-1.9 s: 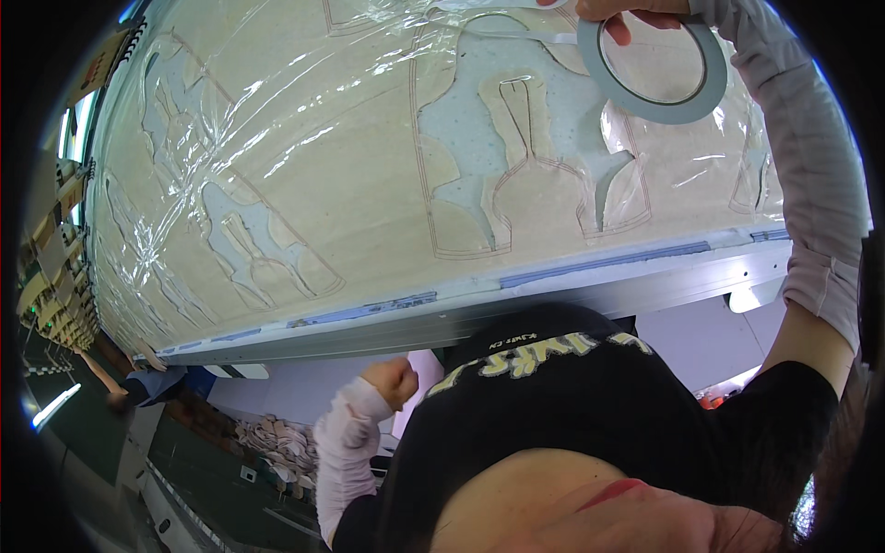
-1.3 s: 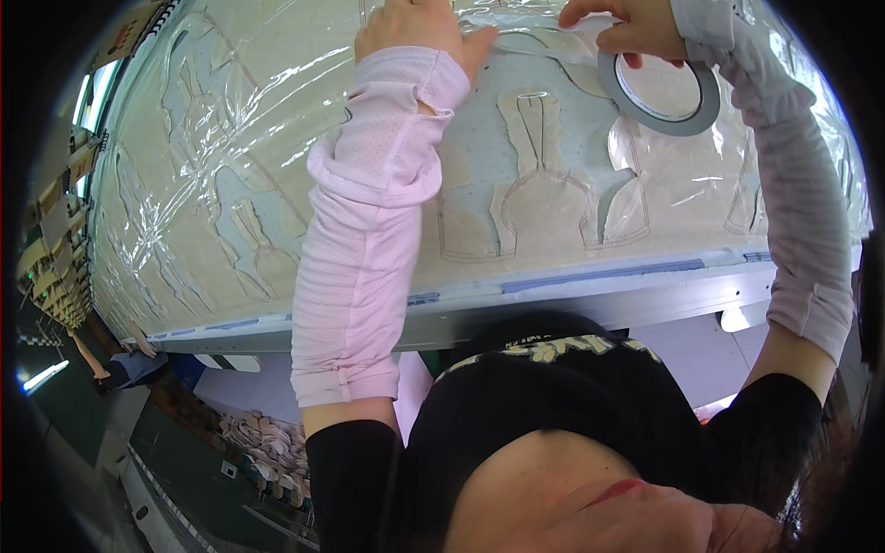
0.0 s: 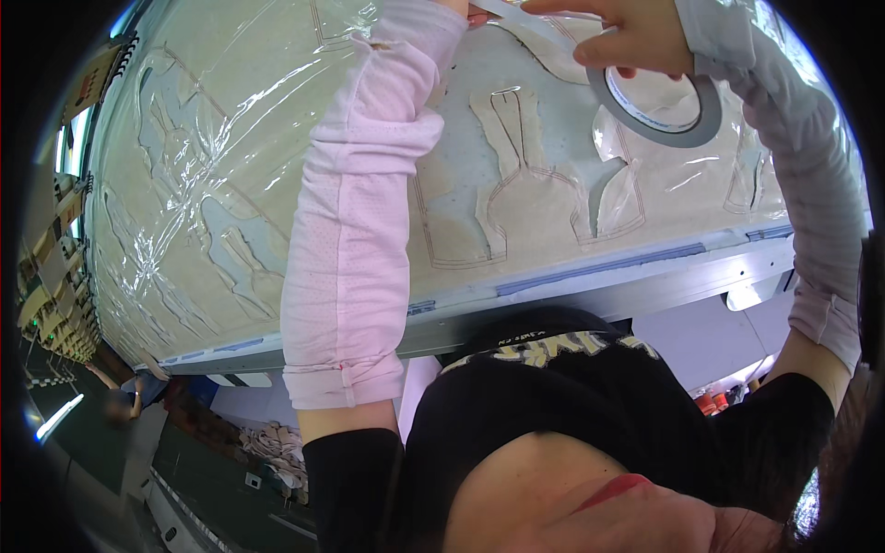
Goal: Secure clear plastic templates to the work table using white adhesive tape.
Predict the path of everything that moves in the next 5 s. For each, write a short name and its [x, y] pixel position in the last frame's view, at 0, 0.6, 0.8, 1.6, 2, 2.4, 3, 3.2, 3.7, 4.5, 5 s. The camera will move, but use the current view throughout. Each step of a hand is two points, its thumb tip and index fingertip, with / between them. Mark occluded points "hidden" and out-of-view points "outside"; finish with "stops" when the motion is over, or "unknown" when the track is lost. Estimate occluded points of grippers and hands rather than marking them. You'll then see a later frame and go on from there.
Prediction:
roll of white adhesive tape: [655, 88] [673, 153] [675, 157] [677, 157] [673, 167] [662, 165] [656, 177] [650, 185] [628, 184] [612, 312] [630, 321]
left hand: outside outside outside outside [526, 45]/[507, 26] [529, 81]/[532, 66] [551, 69]/[557, 52] [543, 66]/[550, 45] [546, 71]/[557, 60] [558, 90]/[553, 60] [604, 175]/[608, 138]
right hand: [589, 58]/[546, 6] [636, 109]/[590, 66] [634, 104]/[591, 66] [644, 89]/[593, 61] [641, 102]/[592, 65] [630, 110]/[588, 73] [629, 118]/[588, 59] [620, 126]/[584, 63] [599, 132]/[600, 83] [586, 286]/[576, 236] [606, 298]/[602, 258]

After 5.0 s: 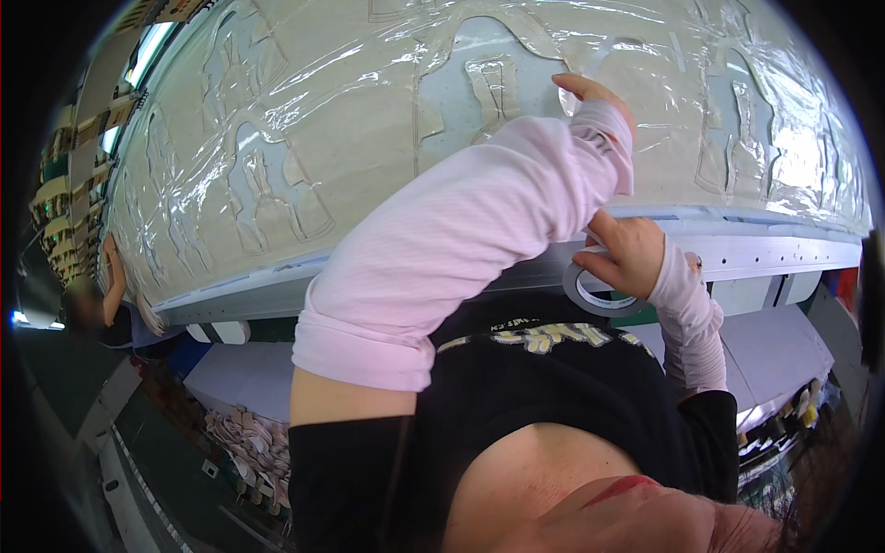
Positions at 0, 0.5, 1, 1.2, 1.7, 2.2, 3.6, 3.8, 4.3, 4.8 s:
roll of white adhesive tape: [606, 285] [517, 325] [418, 332] [413, 328] [455, 282] [449, 257] [475, 215] [475, 218] [475, 220] [471, 213]
left hand: [583, 151]/[590, 126] [305, 326]/[291, 299] [319, 337]/[313, 331] [361, 267]/[345, 231] [412, 174]/[424, 148] [405, 204]/[420, 182] [442, 98]/[425, 83] [440, 101]/[422, 87] [427, 151]/[422, 149] [430, 163]/[432, 152]
right hand: [581, 259]/[577, 218] [512, 314]/[476, 276] [375, 308]/[368, 283] [381, 303]/[371, 269] [433, 262]/[426, 226] [438, 243]/[426, 200] [479, 161]/[457, 124] [479, 162]/[457, 122] [475, 166]/[459, 125] [469, 172]/[464, 139]

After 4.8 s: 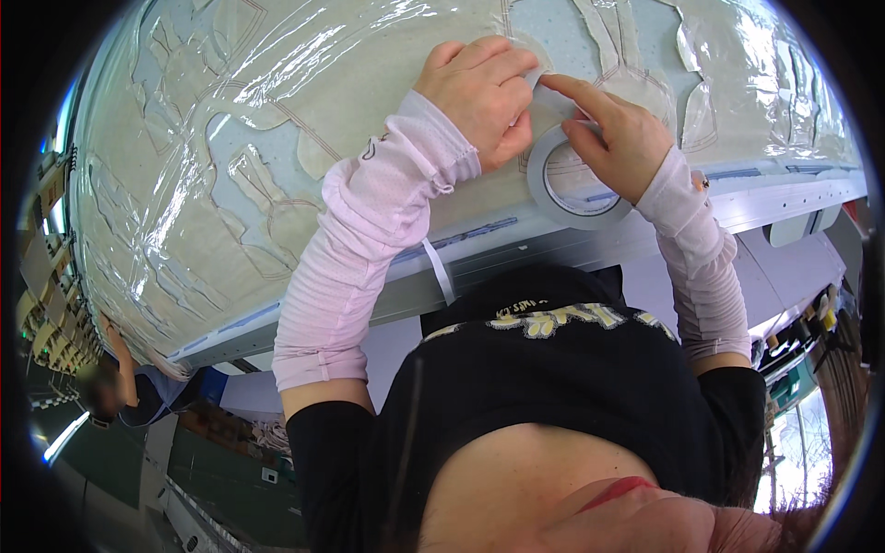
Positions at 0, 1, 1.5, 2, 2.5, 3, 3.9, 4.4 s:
roll of white adhesive tape: [581, 176] [565, 236] [556, 267] [610, 297] [613, 297] [672, 247] hidden hidden
left hand: [516, 115]/[515, 101] [507, 109]/[509, 94] [546, 142]/[549, 108] [536, 262]/[530, 211] [606, 176]/[609, 126] [574, 213]/[575, 197] [573, 136]/[564, 146] [575, 139]/[565, 147]
right hand: [569, 125]/[553, 83] [543, 208]/[525, 168] [545, 256]/[537, 222] [597, 291]/[591, 253] [602, 286]/[601, 250] [647, 250]/[623, 199] [562, 39]/[554, 9] [564, 42]/[550, 19]

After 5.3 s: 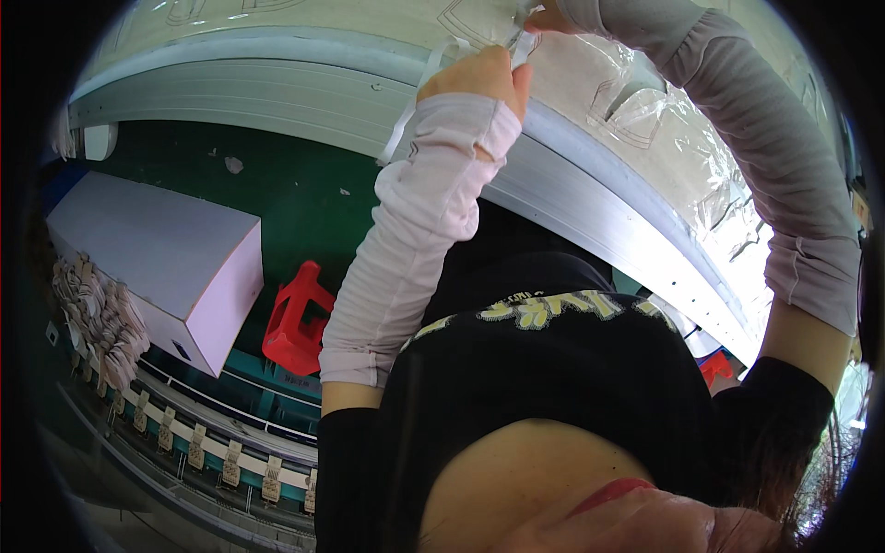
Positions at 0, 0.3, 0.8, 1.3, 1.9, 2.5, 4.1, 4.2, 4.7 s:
roll of white adhesive tape: hidden hidden hidden hidden [641, 23] [627, 32] [612, 52] [609, 53] [625, 62]
left hand: [522, 74]/[497, 77] [510, 80]/[494, 86] [510, 4]/[518, 14] [509, 31]/[500, 37] [588, 83]/[568, 80] [612, 79]/[594, 59] [535, 44]/[534, 28] stops
right hand: [541, 24]/outside [536, 23]/outside [535, 17]/outside [545, 20]/outside [546, 10]/outside [550, 15]/outside [575, 14]/[591, 12] [579, 17]/[594, 17] [586, 22]/[602, 23]

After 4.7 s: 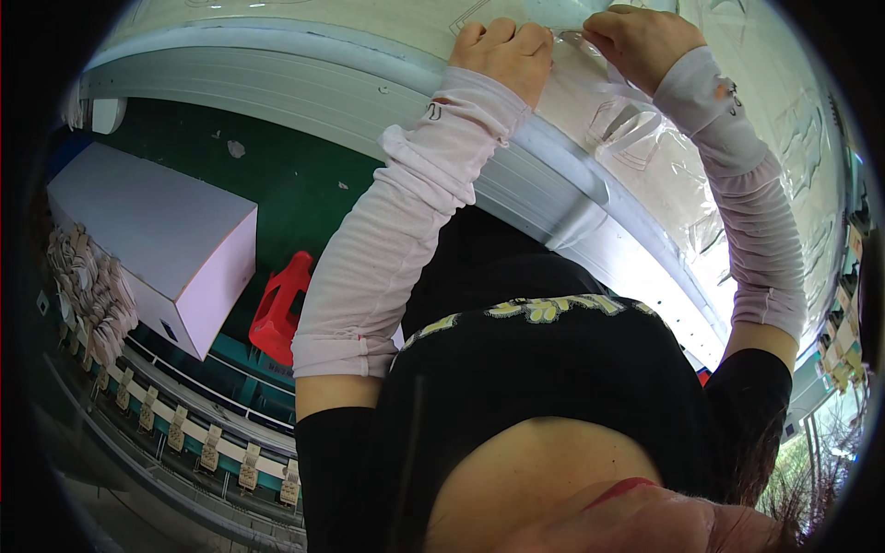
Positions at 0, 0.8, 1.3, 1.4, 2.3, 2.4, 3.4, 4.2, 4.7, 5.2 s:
roll of white adhesive tape: [629, 83] [634, 83] [648, 80] [653, 79] [642, 70] [641, 70] [674, 108] [708, 300] [623, 293] [487, 182]
left hand: [539, 56]/[541, 46] [545, 65]/[547, 45] [544, 61]/[546, 36] [544, 63]/[546, 36] [541, 60]/[544, 38] [549, 64]/[552, 37] [536, 51]/[535, 47] [502, 18]/[532, 17] [546, 20]/outside [510, 163]/[533, 147]
right hand: [595, 41]/[611, 43] [578, 40]/[595, 13] [592, 44]/[606, 40] [599, 36]/[611, 33] outside/[591, 10] [583, 0]/[586, 12] [621, 38]/[638, 41] [732, 296]/[736, 285] [653, 230]/[659, 221] [573, 132]/[580, 112]

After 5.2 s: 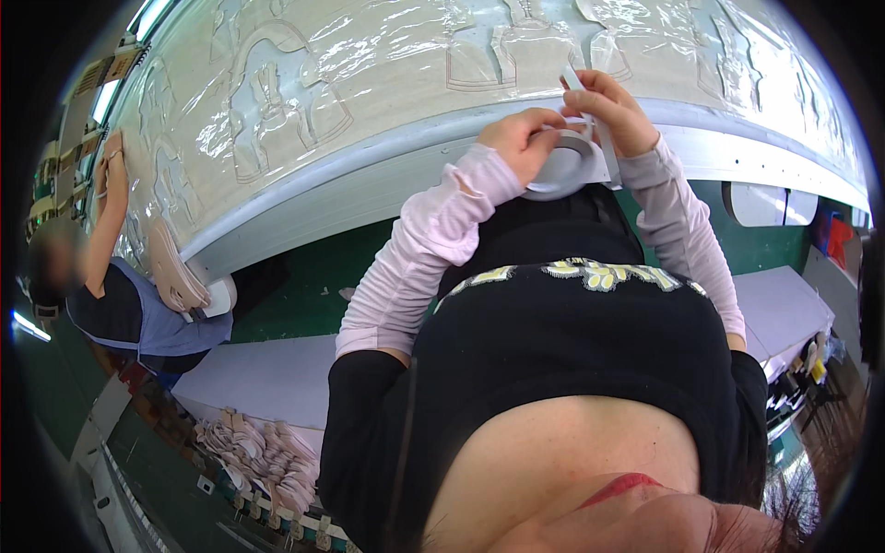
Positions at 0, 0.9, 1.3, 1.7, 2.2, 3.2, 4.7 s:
roll of white adhesive tape: [556, 165] [525, 201] [606, 236] [676, 275] [603, 246] [609, 37] [638, 126]
left hand: [558, 140]/[562, 120] [537, 192]/[555, 179] [675, 222]/[671, 214] [674, 258]/[689, 232] [555, 243]/[542, 199] [549, 146]/[545, 148] [443, 146]/[460, 151]
right hand: [570, 88]/[564, 75] [722, 201]/[714, 204] [679, 138]/[665, 135] [652, 159]/[634, 133] [626, 257]/[617, 227] [595, 56]/[592, 50] [629, 93]/[626, 92]

